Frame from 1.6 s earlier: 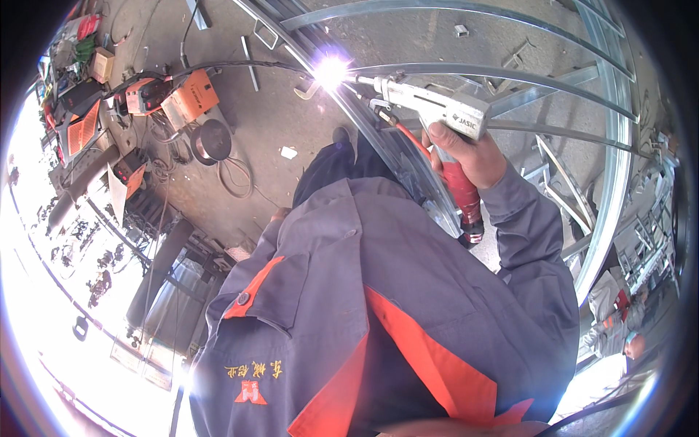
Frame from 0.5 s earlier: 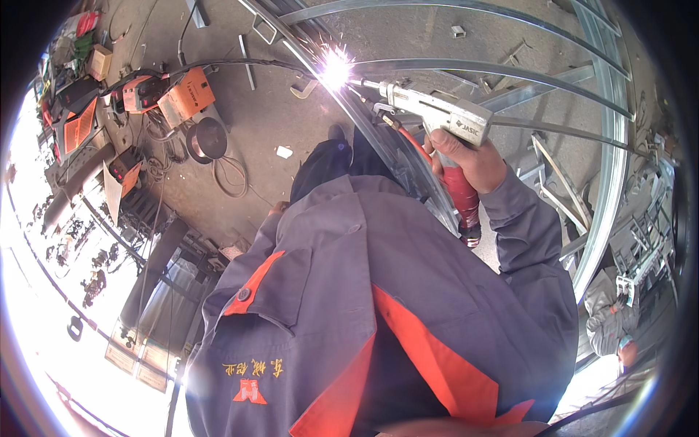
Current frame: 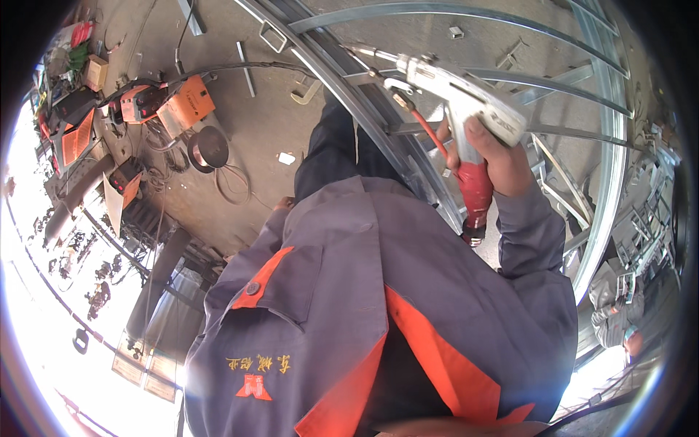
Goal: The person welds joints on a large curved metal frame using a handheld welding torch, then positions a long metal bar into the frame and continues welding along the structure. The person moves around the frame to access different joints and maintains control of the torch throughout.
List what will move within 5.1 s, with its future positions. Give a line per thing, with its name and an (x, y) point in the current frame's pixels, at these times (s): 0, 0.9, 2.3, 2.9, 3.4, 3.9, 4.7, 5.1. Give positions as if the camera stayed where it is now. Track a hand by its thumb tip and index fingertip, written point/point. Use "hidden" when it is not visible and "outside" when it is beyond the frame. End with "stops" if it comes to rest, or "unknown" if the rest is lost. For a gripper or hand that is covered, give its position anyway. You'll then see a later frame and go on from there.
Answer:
white welding torch with red-taped handle: (467, 104) (394, 41) (398, 54) outside outside outside outside outside
left hand: (295, 203)/(292, 199) (289, 196)/(286, 192) (290, 196)/(290, 190) (280, 194)/(279, 190) stops
right hand: (473, 118)/(447, 118) (387, 50)/(377, 56) (393, 66)/(385, 72) outside/(332, 6) outside outside outside outside/(317, 4)

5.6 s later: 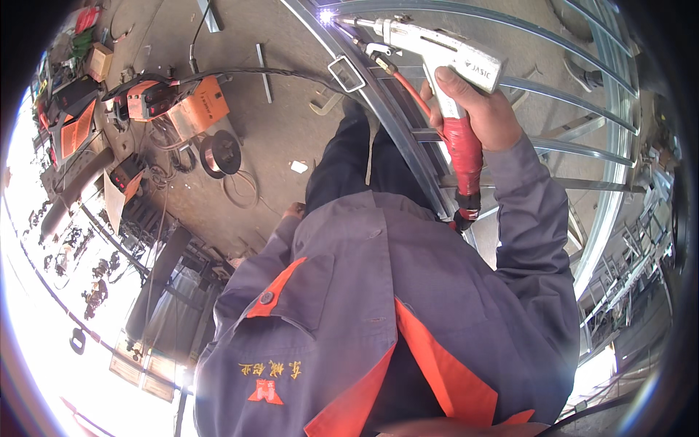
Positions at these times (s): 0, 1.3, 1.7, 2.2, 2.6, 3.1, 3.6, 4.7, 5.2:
white welding torch with red-taped handle: (443, 57) outside outside outside outside outside outside outside outside
left hand: (304, 209)/(303, 204) (280, 187)/(279, 186) (276, 187)/(274, 184) (274, 186)/(273, 184) (274, 187)/(273, 185) (274, 185)/(274, 181) (257, 166)/(258, 164) (241, 114)/(240, 116) (240, 111)/(240, 115)
right hand: (440, 69)/(424, 77) outside outside outside outside outside outside outside outside

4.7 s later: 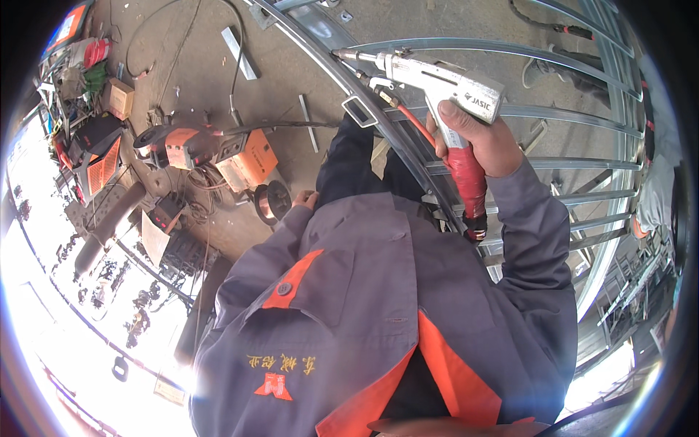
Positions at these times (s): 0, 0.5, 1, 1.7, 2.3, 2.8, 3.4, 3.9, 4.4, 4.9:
white welding torch with red-taped handle: (446, 91) (444, 91) (447, 95) (452, 106) (470, 61) (385, 5) (377, 5) (377, 6) (382, 10) (388, 17)
left hand: (316, 192)/(313, 191) (316, 190)/(312, 190) (317, 190)/(313, 189) (317, 188)/(313, 188) (315, 184)/(312, 184) (309, 186)/(307, 187) stops
right hand: (443, 103)/(427, 108) (436, 106)/(431, 118) (439, 112)/(433, 121) (443, 122)/(438, 130) (475, 77)/(447, 86) (382, 12)/(367, 28) (369, 15)/(363, 33) (366, 19)/(360, 32) (371, 21)/(371, 45) (377, 30)/(372, 45)

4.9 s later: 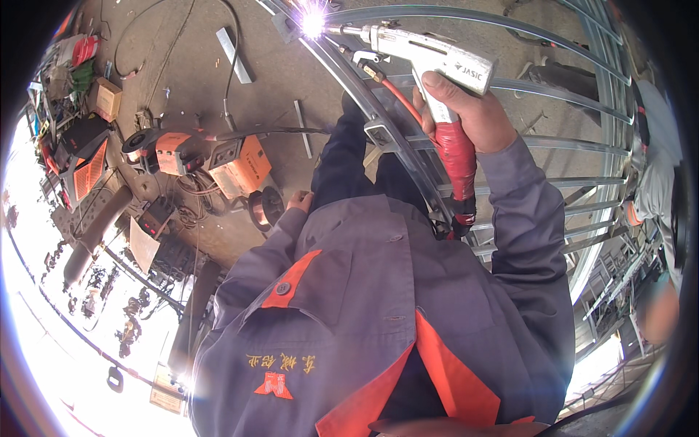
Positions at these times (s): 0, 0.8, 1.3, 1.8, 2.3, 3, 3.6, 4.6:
white welding torch with red-taped handle: (436, 62) (454, 87) outside outside outside outside outside outside
left hand: (312, 193)/(307, 193) (270, 174)/(270, 172) (249, 150)/(249, 152) (244, 151)/(243, 153) (243, 145)/(240, 148) (237, 137)/(234, 137) (234, 113)/(231, 116) (225, 116)/(224, 120)
right hand: (427, 76)/(414, 86) (449, 121)/(437, 110) outside/(338, 2) outside outside/(348, 0) outside/(355, 8) outside outside

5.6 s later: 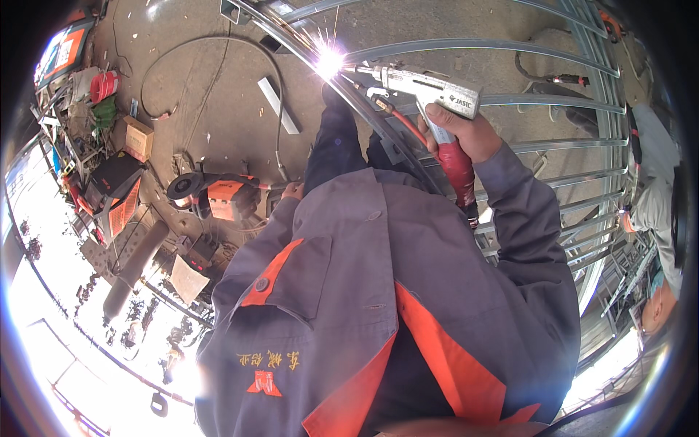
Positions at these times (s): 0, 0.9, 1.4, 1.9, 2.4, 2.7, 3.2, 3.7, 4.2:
white welding torch with red-taped handle: (433, 93) (447, 115) (386, 22) (370, 14) (367, 15) (369, 17) (374, 22) (382, 26) (408, 37)
left hand: (304, 183)/(299, 183) (278, 155)/(275, 155) (274, 152)/(271, 153) (274, 166)/(272, 166) (278, 168)/(276, 168) (278, 166)/(275, 167) (278, 165)/(275, 166) (277, 163)/(274, 165) (269, 153)/(266, 157)
right hand: (429, 106)/(422, 116) (441, 136)/(432, 127) (376, 30)/(372, 50) (365, 20)/(364, 40) (361, 24)/(359, 39) (362, 26)/(361, 40) (366, 30)/(367, 47) (370, 38)/(373, 54) (408, 54)/(397, 58)

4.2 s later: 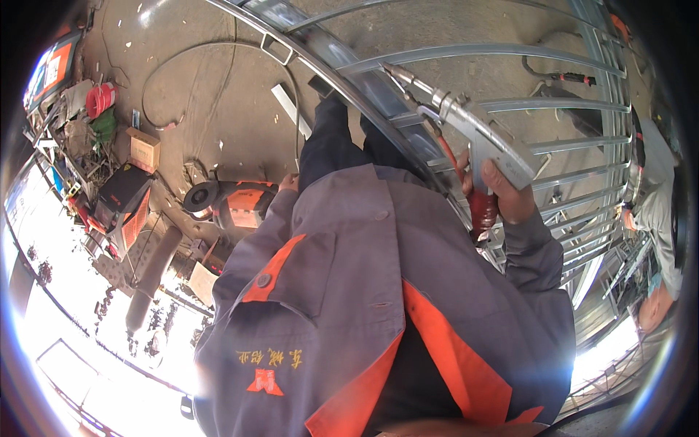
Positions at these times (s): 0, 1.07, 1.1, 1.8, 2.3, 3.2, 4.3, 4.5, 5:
white welding torch with red-taped handle: (483, 135) outside outside outside outside outside outside outside outside
left hand: (301, 174)/(296, 175) (269, 157)/(266, 160) (269, 159)/(265, 162) (271, 164)/(267, 164) (270, 163)/(268, 164) (271, 161)/(266, 165) (242, 127)/(242, 130) stops
right hand: (485, 162)/(467, 148) outside/(312, 15) outside/(312, 9) outside/(308, 6) outside/(311, 10) (320, 3)/(322, 21) outside outside outside

